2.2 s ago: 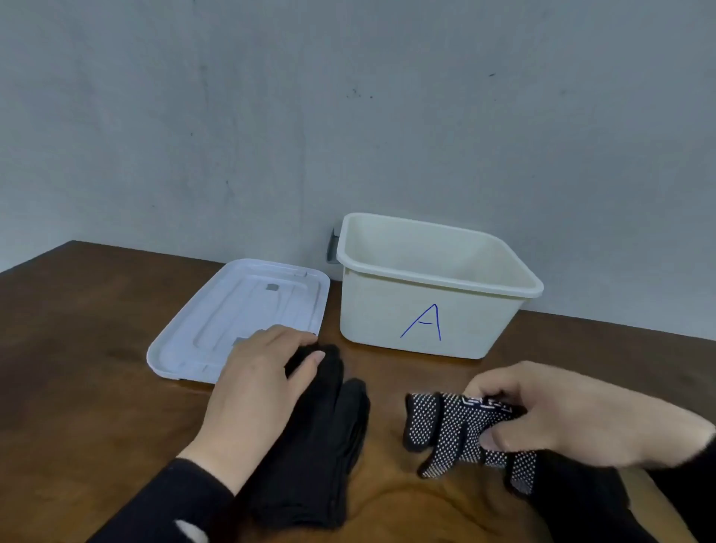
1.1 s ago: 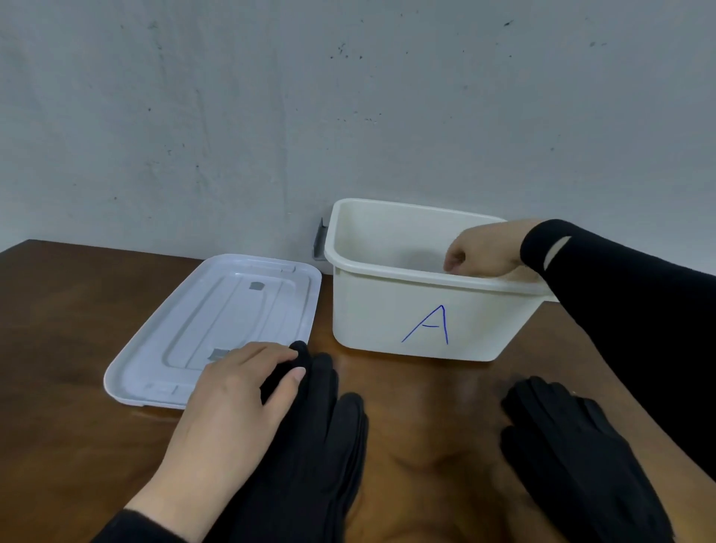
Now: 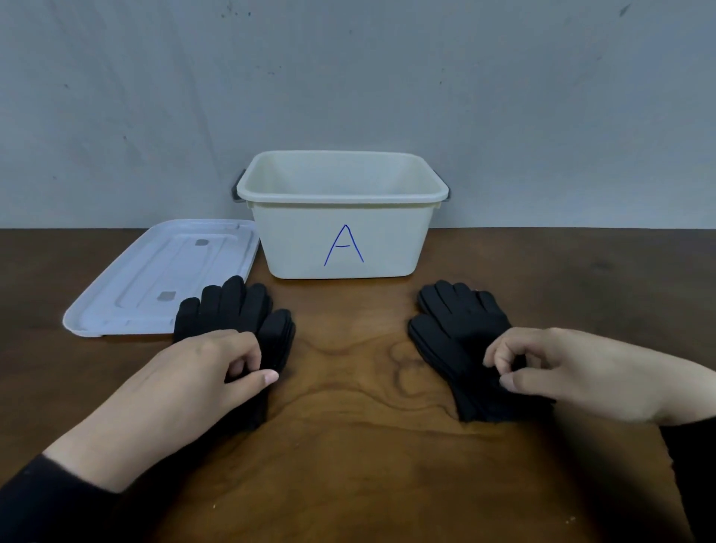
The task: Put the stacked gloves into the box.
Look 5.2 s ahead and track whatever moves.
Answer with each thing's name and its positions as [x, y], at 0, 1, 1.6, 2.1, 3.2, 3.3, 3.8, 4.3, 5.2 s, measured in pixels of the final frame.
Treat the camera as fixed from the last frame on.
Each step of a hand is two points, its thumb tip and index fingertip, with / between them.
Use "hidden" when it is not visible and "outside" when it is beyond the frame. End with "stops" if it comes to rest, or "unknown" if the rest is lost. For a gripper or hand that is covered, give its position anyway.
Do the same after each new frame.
black glove with dotted palm: [468, 341] [371, 270] [327, 338] [323, 357] [323, 357] [323, 357] [323, 357] [323, 357] [343, 360]
black glove with dotted palm: [237, 325] [237, 325] [209, 335] [214, 342] [348, 288] [350, 291] [329, 340] [331, 341] [340, 342]
left hand: [275, 373]/[249, 378] [258, 333]/[215, 363] [237, 417]/[233, 399] [198, 297]/[202, 314] [268, 334]/[279, 324] [264, 333]/[277, 323] [265, 336]/[277, 321] [304, 387]/[337, 355] [348, 419]/[359, 361]
right hand: [494, 378]/[502, 388] [400, 181]/[392, 189] [317, 388]/[311, 400] [316, 366]/[309, 361] [356, 214]/[345, 219] [352, 202]/[344, 213] [338, 399]/[328, 383] [341, 380]/[332, 381] [362, 388]/[344, 363]

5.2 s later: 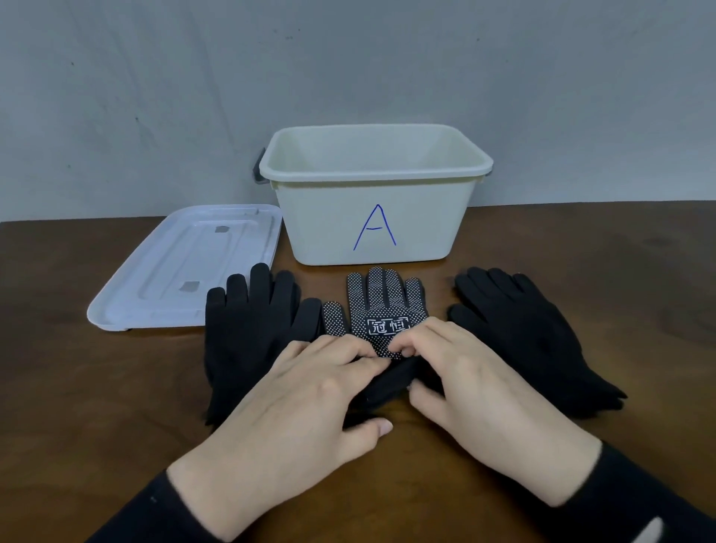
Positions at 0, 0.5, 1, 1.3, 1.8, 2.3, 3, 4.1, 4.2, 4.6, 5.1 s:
black glove with dotted palm: [386, 353] [384, 360] [381, 355] [385, 356] [383, 344] [387, 357] [398, 350] [384, 360] [384, 361] [384, 368] [378, 94]
black glove with dotted palm: [383, 334] [383, 340] [381, 336] [382, 333] [383, 327] [387, 344] [394, 342] [384, 360] [384, 361] [384, 368] [375, 93]
left hand: [397, 419]/[403, 353] [379, 372]/[380, 366] [361, 364]/[374, 342] [370, 395]/[380, 368] [365, 365]/[381, 343] [365, 351]/[381, 343] [378, 369]/[387, 336] [364, 337]/[358, 308] [365, 336]/[359, 307] [288, 280]/[295, 274] [280, 289]/[286, 288]
right hand: [407, 383]/[386, 356] [403, 362]/[406, 371] [402, 351]/[402, 346] [409, 372]/[388, 356] [404, 358]/[388, 352] [412, 356]/[401, 338] [414, 346]/[395, 334] [402, 350]/[390, 323] [401, 353]/[387, 325] [397, 368]/[379, 358] [396, 91]/[389, 76]

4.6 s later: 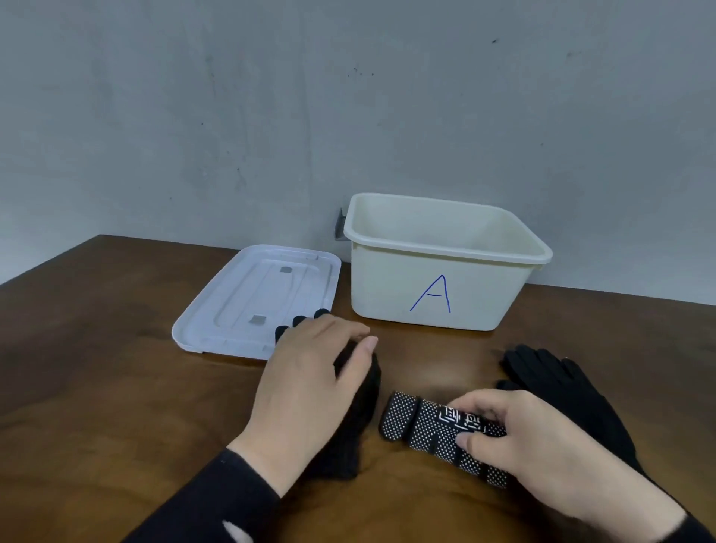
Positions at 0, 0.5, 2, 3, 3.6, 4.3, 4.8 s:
black glove with dotted palm: [442, 434] [469, 194] hidden hidden hidden hidden hidden
black glove with dotted palm: [442, 434] [469, 194] hidden hidden hidden hidden hidden
black glove with dotted palm: [571, 401] [571, 401] [571, 401] [570, 424] [539, 361] [440, 397] [437, 442]
black glove with dotted palm: [347, 403] [347, 403] [347, 403] [347, 403] [347, 403] [322, 384] [330, 404]
left hand: [373, 338]/[372, 331] [352, 341]/[354, 340] [383, 380]/[363, 393] [386, 395]/[359, 414] [385, 395]/[357, 414] [354, 465]/[342, 450] [350, 385]/[338, 408]
right hand: [454, 436]/[437, 424] [487, 195]/[484, 184] [602, 497]/[587, 473] [587, 434]/[593, 448] [581, 312]/[545, 328] [422, 453]/[427, 462] [424, 463]/[429, 475]

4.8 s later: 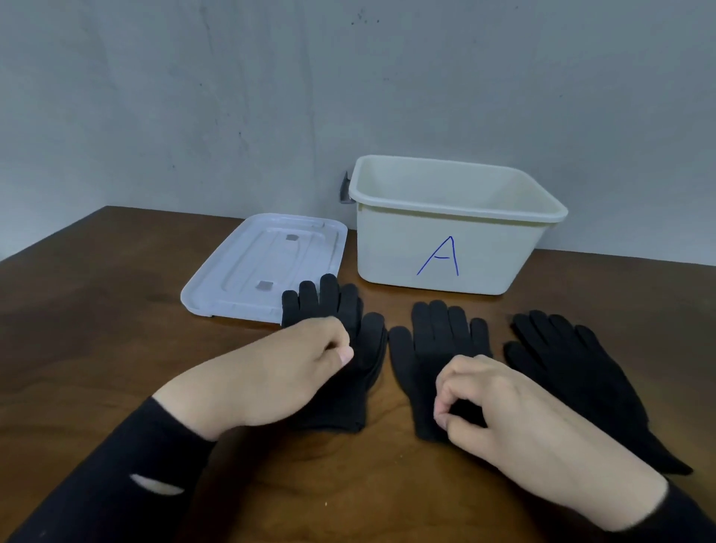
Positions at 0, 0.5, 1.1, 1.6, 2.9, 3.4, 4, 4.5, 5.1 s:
black glove with dotted palm: [436, 356] [436, 356] [436, 356] [436, 356] hidden hidden [458, 387] [450, 381] [453, 382]
black glove with dotted palm: [336, 353] [434, 352] [492, 286] [445, 337] [447, 369] [448, 368] stops
left hand: [357, 341]/[345, 364] [411, 321]/[440, 325] [359, 303]/[366, 321] [374, 319]/[382, 319] [409, 378]/[421, 346] [428, 427]/[452, 392] [461, 426]/[467, 367] [434, 386]/[446, 352] [443, 411]/[451, 361]
right hand: [430, 416]/[435, 427] [448, 346]/[425, 326] [506, 211]/[503, 225] [462, 362]/[442, 352] [474, 398]/[453, 370] [468, 448]/[445, 402] [472, 396]/[470, 404] [467, 389]/[472, 364] [473, 415]/[446, 372]

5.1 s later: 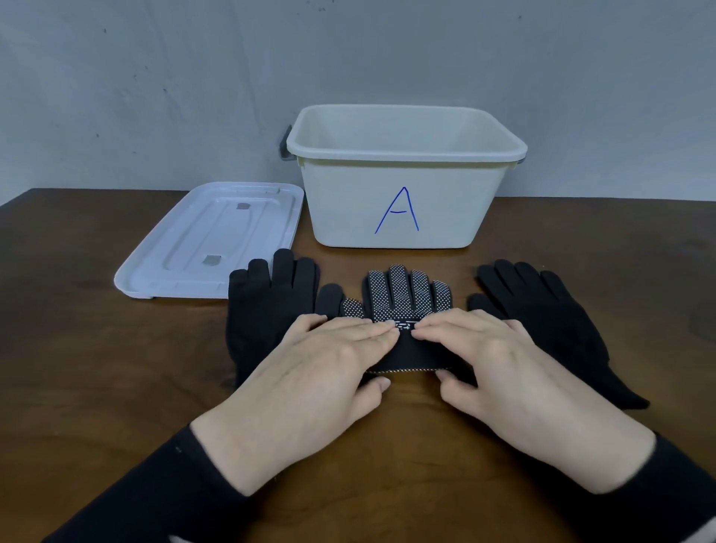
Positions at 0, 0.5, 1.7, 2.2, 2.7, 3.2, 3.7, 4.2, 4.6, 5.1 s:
black glove with dotted palm: [406, 341] [417, 355] [422, 339] [426, 367] [408, 357] [404, 364] [432, 82] [409, 148] [381, 163] [381, 163]
black glove with dotted palm: [406, 322] [417, 341] [422, 334] [425, 368] [408, 357] [405, 365] [433, 83] [410, 148] [381, 163] [381, 163]
left hand: [394, 372]/[407, 320] [392, 366]/[402, 366] [400, 367]/[417, 322] [403, 367]/[426, 342] [395, 336]/[393, 302] [345, 287]/[343, 263] [300, 259]/[310, 244] [304, 263]/[312, 255] [305, 261]/[314, 253] [319, 273]/[322, 255]
right hand: [430, 372]/[402, 332] [440, 362]/[430, 363] [430, 369]/[416, 330] [440, 374]/[437, 353] [422, 347]/[405, 308] [416, 357]/[390, 352] [455, 81]/[431, 73] [420, 139]/[410, 139] [381, 135]/[379, 133] [513, 298]/[514, 308]

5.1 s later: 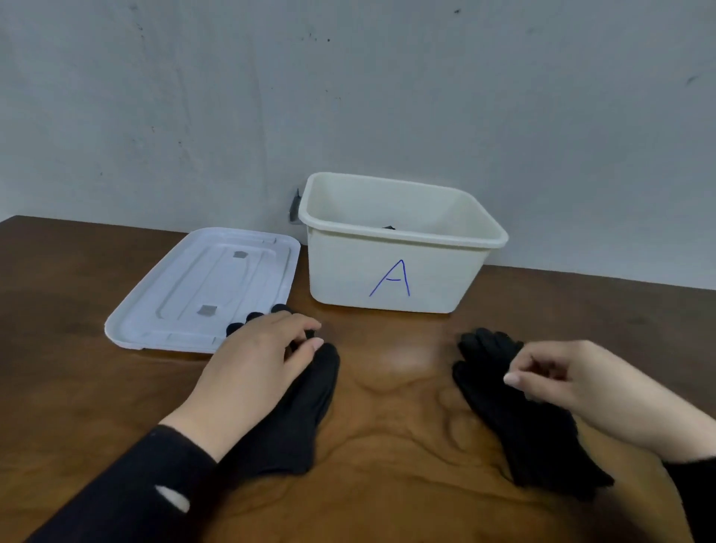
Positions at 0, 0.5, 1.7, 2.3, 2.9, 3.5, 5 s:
black glove with dotted palm: [520, 414] [520, 414] [473, 347] [383, 389] [409, 418] [409, 418] hidden
black glove with dotted palm: [291, 409] [291, 409] [291, 409] [279, 383] [341, 383] [476, 342] [419, 417]
left hand: [322, 340]/[325, 320] [334, 408]/[312, 413] [323, 477]/[312, 443] [310, 449]/[300, 457] [334, 341]/[347, 363] [388, 456]/[395, 427] [371, 431]/[394, 418]
right hand: [502, 381]/[503, 390] [559, 499]/[551, 487] [479, 271]/[477, 285] [376, 446]/[362, 428] [371, 429]/[363, 363] [497, 319]/[483, 319] [445, 477]/[414, 428]

